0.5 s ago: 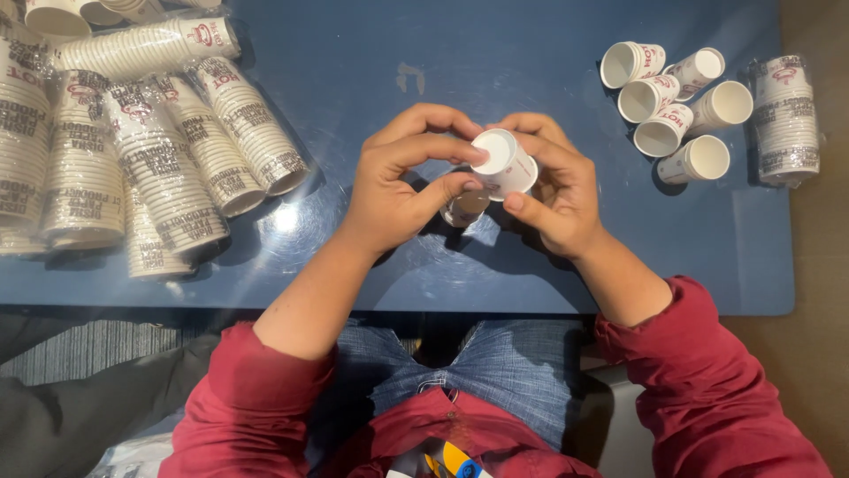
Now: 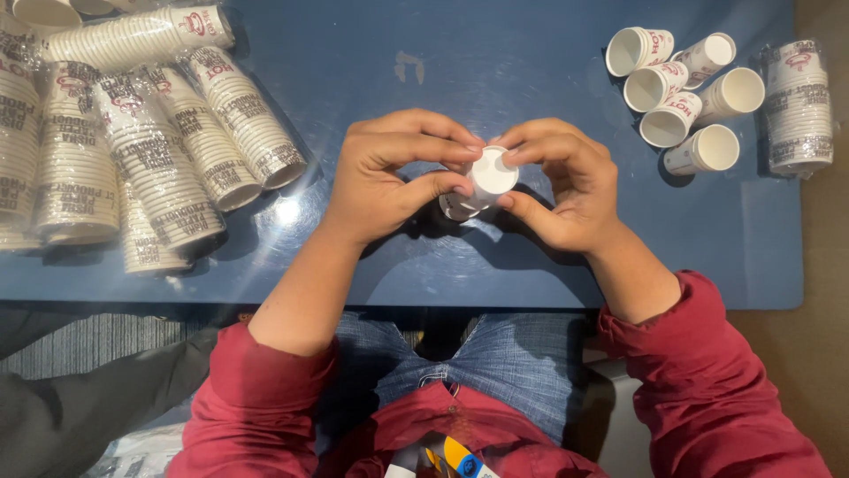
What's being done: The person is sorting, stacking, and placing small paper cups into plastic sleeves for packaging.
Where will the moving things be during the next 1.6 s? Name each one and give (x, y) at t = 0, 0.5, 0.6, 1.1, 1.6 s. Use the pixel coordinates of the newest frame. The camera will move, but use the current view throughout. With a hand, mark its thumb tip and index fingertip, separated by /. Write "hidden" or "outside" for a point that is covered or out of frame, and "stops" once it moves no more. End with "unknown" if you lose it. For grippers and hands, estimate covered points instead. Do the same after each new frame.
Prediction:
upside-down white paper cup: (490, 178) (475, 191) (473, 191) (468, 200) (482, 205)
left hand: (469, 183)/(473, 157) (455, 189)/(466, 180) (454, 189)/(462, 182) (451, 196)/(455, 196) (459, 196)/(456, 176)
right hand: (500, 195)/(512, 155) (485, 209)/(499, 176) (481, 213)/(496, 179) (478, 218)/(486, 188) (529, 224)/(557, 192)

